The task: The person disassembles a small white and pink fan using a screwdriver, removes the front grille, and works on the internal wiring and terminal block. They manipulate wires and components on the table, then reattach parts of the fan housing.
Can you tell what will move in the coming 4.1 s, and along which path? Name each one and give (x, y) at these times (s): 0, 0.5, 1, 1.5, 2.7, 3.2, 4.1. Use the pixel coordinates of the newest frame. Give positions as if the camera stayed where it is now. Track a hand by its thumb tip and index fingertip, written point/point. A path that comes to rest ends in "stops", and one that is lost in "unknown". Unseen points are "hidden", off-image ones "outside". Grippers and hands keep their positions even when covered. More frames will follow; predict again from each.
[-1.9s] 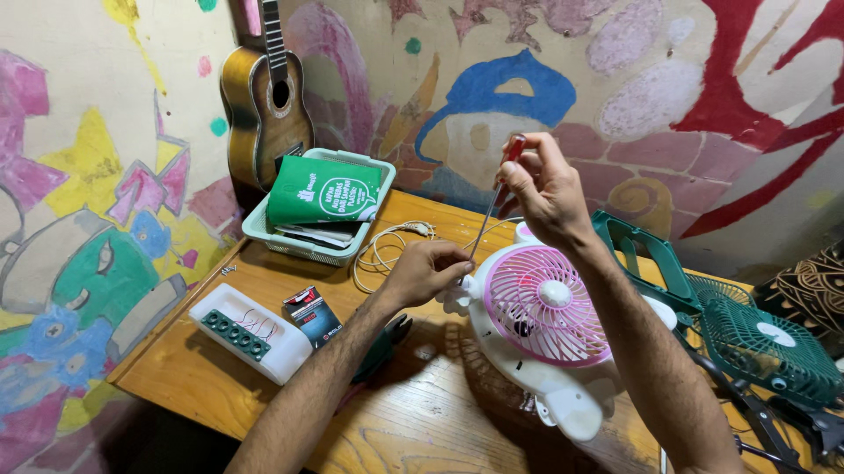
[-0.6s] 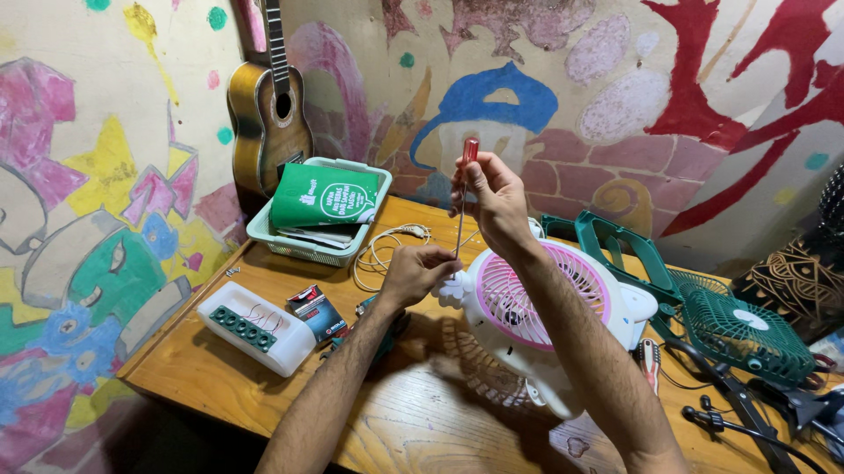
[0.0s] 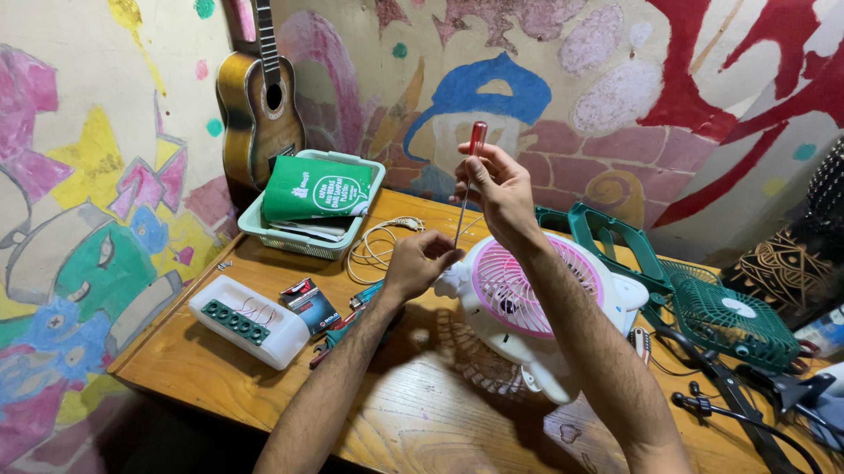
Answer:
long screwdriver with translucent red handle: (467, 187) (544, 234) (598, 275) (601, 289) (652, 268) (708, 229) (694, 211)
left hand: (463, 253)/(454, 250) (533, 307)/(525, 301) (571, 335)/(572, 326) (576, 345)/(569, 334) (595, 330)/(602, 318) (646, 274)/(648, 265) (643, 266)/(640, 259)
right hand: (472, 161)/(462, 148) (569, 173)/(544, 160) (631, 225)/(598, 204) (633, 244)/(602, 220) (711, 217)/(704, 191) (759, 174)/(758, 153) (737, 162)/(728, 143)

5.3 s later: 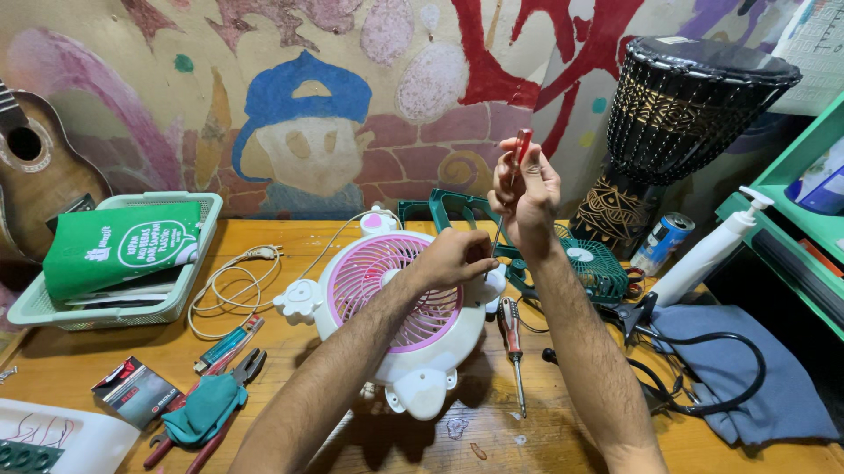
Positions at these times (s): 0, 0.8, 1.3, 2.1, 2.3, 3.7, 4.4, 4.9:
left hand: (494, 265)/(485, 256) (492, 281)/(482, 271) (496, 285)/(483, 274) (496, 293)/(485, 279) (495, 292)/(478, 276) (493, 289)/(485, 274) (486, 279)/(479, 269) (492, 284)/(480, 269)
right hand: (535, 149)/(506, 147) (544, 155)/(508, 155) (543, 158)/(510, 162) (554, 167)/(508, 166) (542, 171)/(517, 167) (525, 170)/(497, 164) (529, 164)/(501, 160) (531, 156)/(493, 178)

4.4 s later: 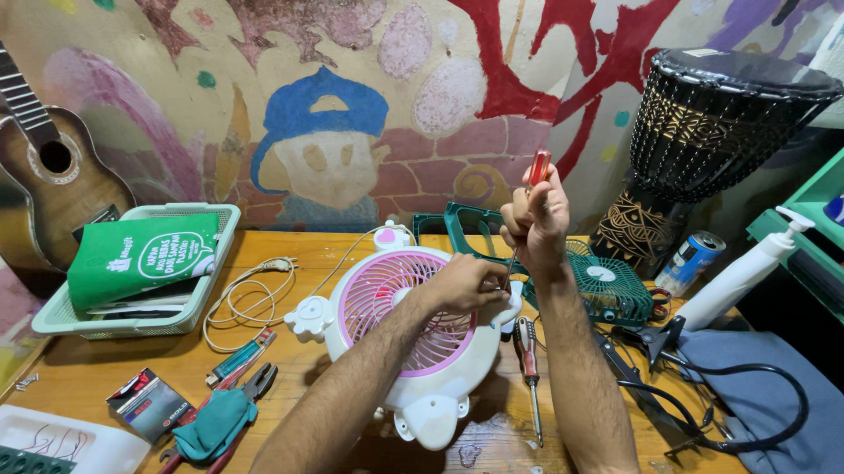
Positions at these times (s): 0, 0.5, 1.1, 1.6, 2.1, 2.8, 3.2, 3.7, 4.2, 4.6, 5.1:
left hand: (505, 299)/(498, 288) (511, 305)/(499, 288) (506, 296)/(509, 284) (505, 289)/(503, 286) (507, 295)/(499, 290) (509, 292)/(506, 287) (513, 299)/(502, 290) (509, 291)/(515, 286) (511, 294)/(495, 288) (503, 290)/(517, 275) (509, 287)/(513, 284)
right hand: (555, 185)/(525, 179) (558, 176)/(516, 198) (558, 178)/(519, 202) (559, 182)/(519, 194) (530, 178)/(533, 162) (578, 178)/(564, 152) (529, 183)/(536, 157) (533, 186)/(546, 156) (510, 196)/(533, 158) (538, 189)/(540, 149) (526, 194)/(552, 145)

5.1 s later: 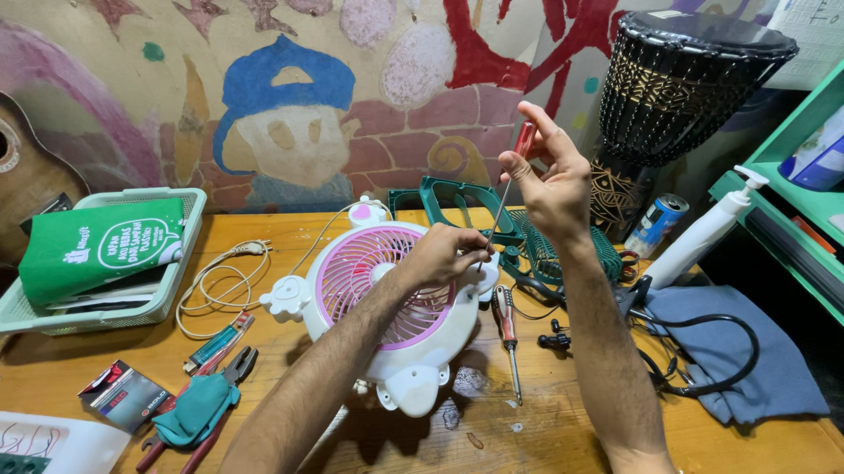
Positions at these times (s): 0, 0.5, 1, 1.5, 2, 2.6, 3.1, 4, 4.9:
long screwdriver with translucent red handle: (504, 198) (494, 200) (497, 196) (513, 203) (500, 210) (586, 212) (568, 378) (540, 382) (525, 440)
white fan front cover with pink grille: (385, 278) (385, 278) (385, 278) (385, 278) (385, 278) (375, 280) (372, 281) (368, 293) (374, 298)
white fan rear housing with blades: (388, 304) (388, 304) (388, 304) (388, 304) (388, 304) (380, 307) (379, 325) (371, 336) (374, 344)
left hand: (488, 254)/(491, 251) (492, 261)/(481, 254) (488, 261)/(479, 253) (484, 260)/(490, 254) (484, 261)/(475, 255) (479, 267)/(471, 252) (466, 293)/(455, 281) (436, 383)/(424, 356) (411, 428)/(398, 370)
right hand: (502, 158)/(524, 107) (487, 167)/(501, 145) (510, 159)/(523, 119) (513, 157)/(536, 122) (504, 189)/(511, 159) (575, 175)/(574, 161) (528, 312)/(535, 302) (515, 324)/(526, 328) (451, 357)/(444, 365)

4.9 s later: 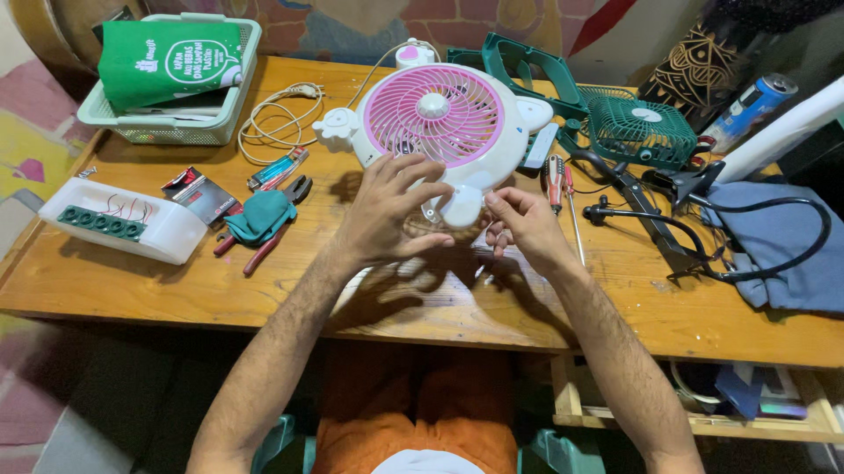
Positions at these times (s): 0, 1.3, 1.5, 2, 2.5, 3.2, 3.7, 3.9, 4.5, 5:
white fan front cover with pink grille: (431, 113) (422, 91) (427, 93) (429, 102) (427, 106) (437, 82) (485, 82) (491, 65) outside outside
left hand: (449, 245)/(444, 192) (468, 208)/(444, 148) (471, 216)/(449, 154) (477, 228)/(454, 165) (476, 228)/(453, 165) (326, 107)/(317, 82) (354, 97)/(383, 96) (393, 117)/(394, 96) (338, 54)/(337, 48) (344, 50)/(320, 43)
right hand: (491, 198)/(482, 208) (496, 198)/(486, 202) (497, 199)/(489, 206) (513, 157)/(506, 172) (511, 148)/(500, 156) (543, 113)/(520, 114) (616, 77)/(578, 80) (629, 47)/(588, 55) outside outside

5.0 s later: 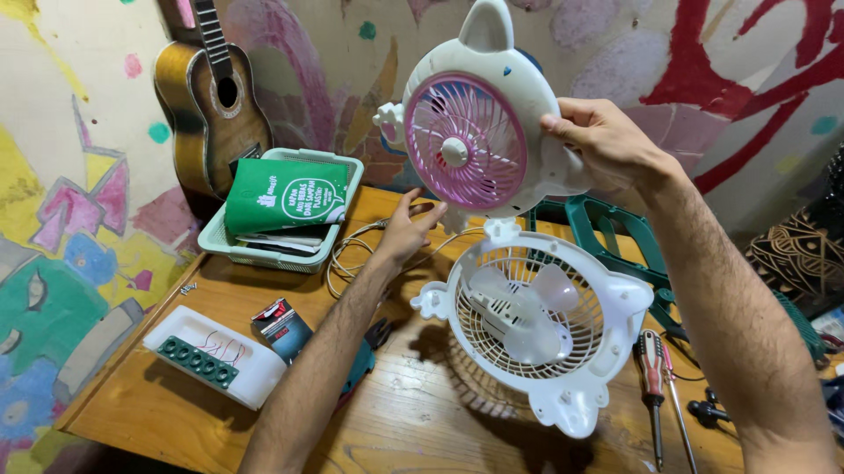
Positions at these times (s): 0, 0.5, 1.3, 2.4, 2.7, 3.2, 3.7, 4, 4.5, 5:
white fan front cover with pink grille: (460, 147) (441, 161) (419, 194) (449, 166) (457, 161) (515, 223) (568, 351) (578, 390) (554, 392) (550, 397)
white fan rear housing with blades: (525, 312) (525, 312) (525, 312) (459, 254) (448, 237) (435, 230) (447, 237) stops
left hand: (442, 208)/(419, 192) (448, 190)/(427, 173) (460, 266)/(439, 240) (400, 257)/(390, 256) (388, 250)/(379, 250) (392, 251)/(377, 249) (449, 316)/(448, 308) (487, 375)/(483, 361) (474, 390)/(479, 378) (468, 393)/(469, 374)
right hand: (543, 119)/(526, 126) (490, 144)/(486, 137) (463, 213)/(460, 200) (511, 200)/(506, 182) (527, 202)/(524, 189) (577, 288)/(574, 271) (654, 456)/(631, 442) outside outside outside

